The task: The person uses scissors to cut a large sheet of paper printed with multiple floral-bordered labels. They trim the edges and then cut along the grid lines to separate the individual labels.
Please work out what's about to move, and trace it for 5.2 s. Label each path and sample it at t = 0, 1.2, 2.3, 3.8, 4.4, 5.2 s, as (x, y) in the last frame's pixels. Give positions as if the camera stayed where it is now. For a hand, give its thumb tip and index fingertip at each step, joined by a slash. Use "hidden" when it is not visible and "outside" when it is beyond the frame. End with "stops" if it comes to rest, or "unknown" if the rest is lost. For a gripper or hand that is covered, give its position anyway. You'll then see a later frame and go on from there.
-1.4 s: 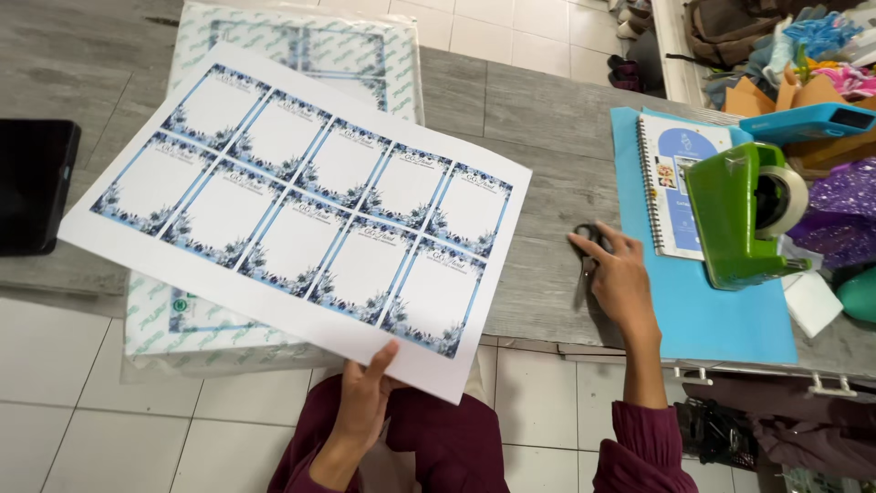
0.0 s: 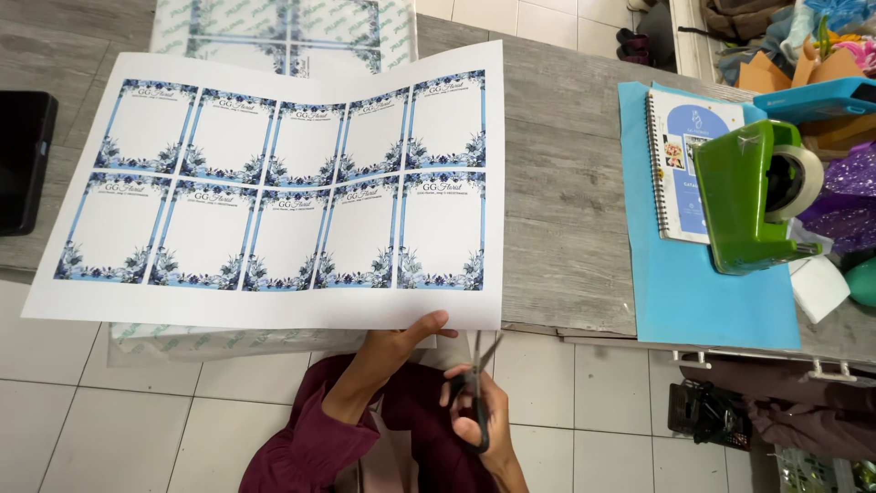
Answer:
black-handled scissors: (475, 383) (473, 376) (478, 371) (483, 363) (486, 362) (476, 366)
left hand: (447, 323)/(454, 330) (447, 333)/(450, 356) (449, 336)/(444, 369) (449, 347)/(439, 377) (454, 352)/(441, 383) (455, 342)/(461, 359)
right hand: (459, 429)/(447, 385) (449, 400)/(454, 390) (454, 396)/(458, 392) (460, 382)/(464, 386) (461, 379)/(460, 373) (454, 382)/(473, 395)

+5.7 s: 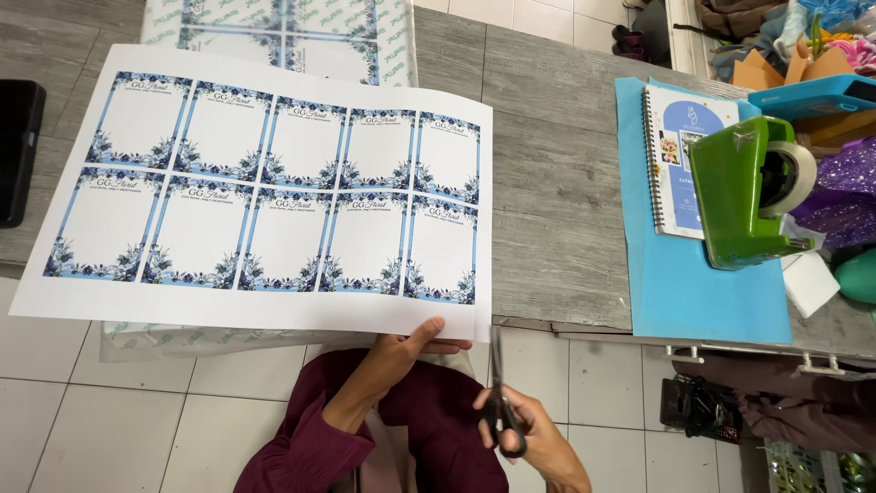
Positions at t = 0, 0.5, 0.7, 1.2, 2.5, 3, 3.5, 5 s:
large sheet of floral labels: (282, 190) (286, 191) (304, 196) (315, 197) (302, 200) (298, 205) (295, 210) (301, 217)
black-handled scissors: (498, 397) (489, 378) (488, 359) (497, 349) (487, 345) (487, 342) (488, 338) (495, 334)
left hand: (445, 326)/(465, 340) (440, 330)/(460, 345) (447, 345)/(457, 355) (457, 359)/(459, 358) (449, 356)/(449, 346) (449, 363)/(449, 353) (448, 370)/(445, 354) (450, 385)/(449, 367)
right hand: (508, 442)/(479, 417) (522, 407)/(457, 404) (503, 379)/(448, 368) (482, 365)/(466, 367) (472, 360)/(470, 383) (475, 358)/(471, 381) (478, 355)/(467, 367) (487, 340)/(484, 364)

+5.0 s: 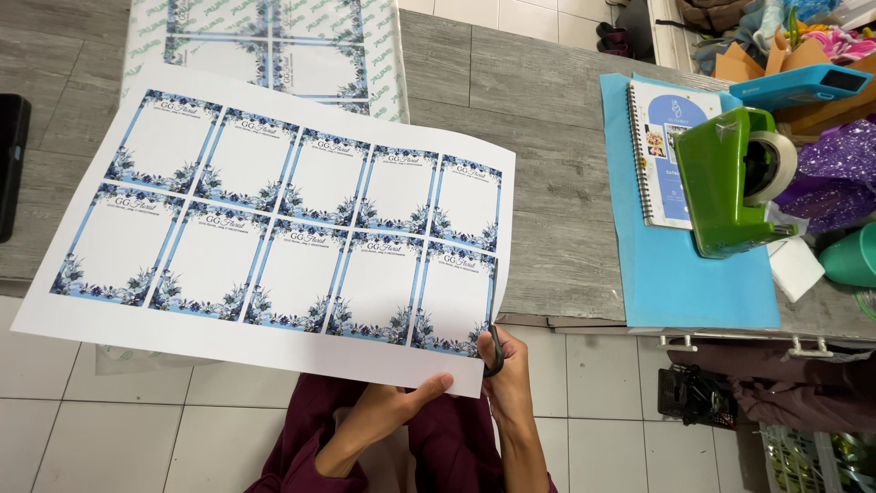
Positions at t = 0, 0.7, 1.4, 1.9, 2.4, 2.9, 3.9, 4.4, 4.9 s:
large sheet of floral labels: (296, 223) (297, 228) (299, 234) (301, 235) (306, 242) (309, 243) stops
black-handled scissors: (493, 331) (495, 329) (498, 322) (501, 319) (505, 317) (510, 313) (513, 308) (515, 302) (516, 296)
left hand: (451, 384)/(449, 367) (450, 392)/(448, 372) (451, 405)/(445, 371) (450, 407)/(444, 377) (452, 418)/(445, 388) (452, 421)/(443, 390) (454, 431)/(443, 388) (452, 435)/(445, 394) (451, 435)/(445, 396)
right hand: (485, 338)/(483, 362) (485, 337)/(485, 360) (491, 329)/(486, 353) (492, 324)/(489, 352) (497, 324)/(492, 351) (502, 319)/(494, 348) (510, 313)/(504, 344) (511, 309)/(504, 340) (512, 300)/(510, 334)

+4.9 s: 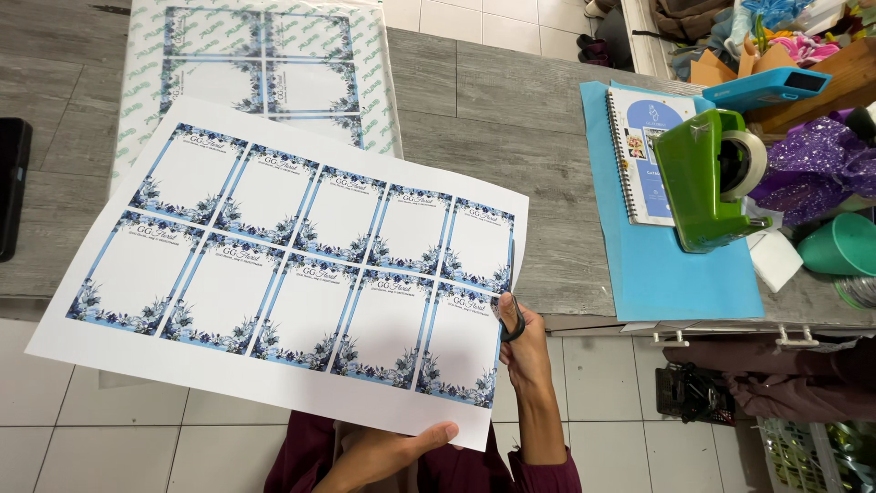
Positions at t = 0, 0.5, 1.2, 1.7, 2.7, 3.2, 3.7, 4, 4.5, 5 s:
large sheet of floral labels: (309, 256) (311, 256) (312, 256) (314, 256) (313, 257) (314, 257) (318, 253) (319, 251) (319, 248) (317, 239)
black-handled scissors: (511, 296) (514, 291) (515, 283) (518, 280) (519, 271) (523, 266) (526, 256) (529, 247) (528, 237) (526, 223)
left hand: (453, 433)/(446, 396) (454, 436)/(443, 393) (454, 434)/(439, 388) (453, 437)/(438, 387) (450, 439)/(439, 389) (450, 438)/(439, 391) (452, 434)/(434, 386) (453, 430)/(442, 387) (453, 426)/(443, 388) (452, 410)/(438, 369)
right hand: (507, 299)/(507, 333) (508, 295)/(507, 325) (509, 285)/(504, 315) (513, 280)/(519, 316) (514, 272)/(495, 286) (516, 266)/(501, 286) (520, 256)/(510, 281) (521, 245)/(508, 265) (519, 235)/(522, 267) (522, 217)/(522, 252)

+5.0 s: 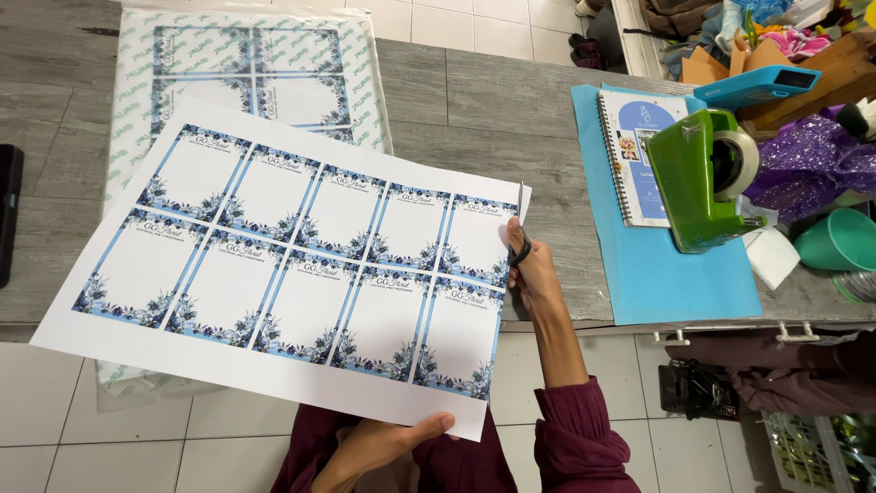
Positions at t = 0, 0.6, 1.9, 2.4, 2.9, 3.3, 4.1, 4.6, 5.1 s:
large sheet of floral labels: (311, 253) (296, 246) (281, 241) (281, 241) (286, 245) (293, 241) (363, 192) (348, 193) (331, 206)
black-handled scissors: (519, 231) (547, 223) (565, 173) (574, 178) (468, 172) (469, 168) (502, 253) (488, 246) (488, 255)
narrow white paper strip: hidden (505, 302) (543, 235) stops
left hand: (450, 423)/(435, 380) (435, 417)/(431, 400) unknown
right hand: (514, 226)/(516, 260) (512, 248)/(528, 236) (559, 200)/(571, 176) (560, 190)/(575, 171) (486, 197)/(472, 174) (468, 200)/(473, 174) (489, 286)/(505, 259) (481, 285)/(487, 254) (472, 283)/(485, 261)

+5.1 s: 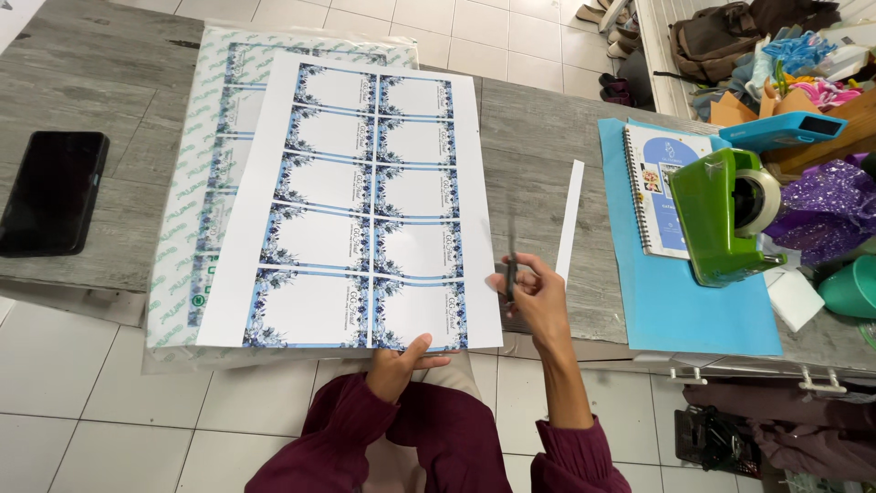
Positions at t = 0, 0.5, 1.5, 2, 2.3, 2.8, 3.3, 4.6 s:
large sheet of floral labels: (364, 211) (319, 184) (332, 199) (331, 200) (333, 199) (330, 198) (330, 197) (329, 153)
black-handled scissors: (511, 263) (498, 370) (457, 386) (457, 386) (457, 385) (456, 386) (455, 385) (458, 324)
left hand: (423, 355)/(420, 346) (407, 342)/(425, 342) (413, 342)/(437, 370) (412, 344)/(437, 370) (413, 344)/(437, 370) (412, 345)/(436, 369) (413, 344)/(433, 374) (417, 300)/(438, 319)
right hand: (493, 288)/(507, 269) (465, 395)/(475, 376) (434, 413)/(440, 396) (435, 412)/(442, 398) (436, 410)/(443, 400) (434, 409)/(441, 403) (434, 408)/(441, 402) (439, 348)/(446, 343)

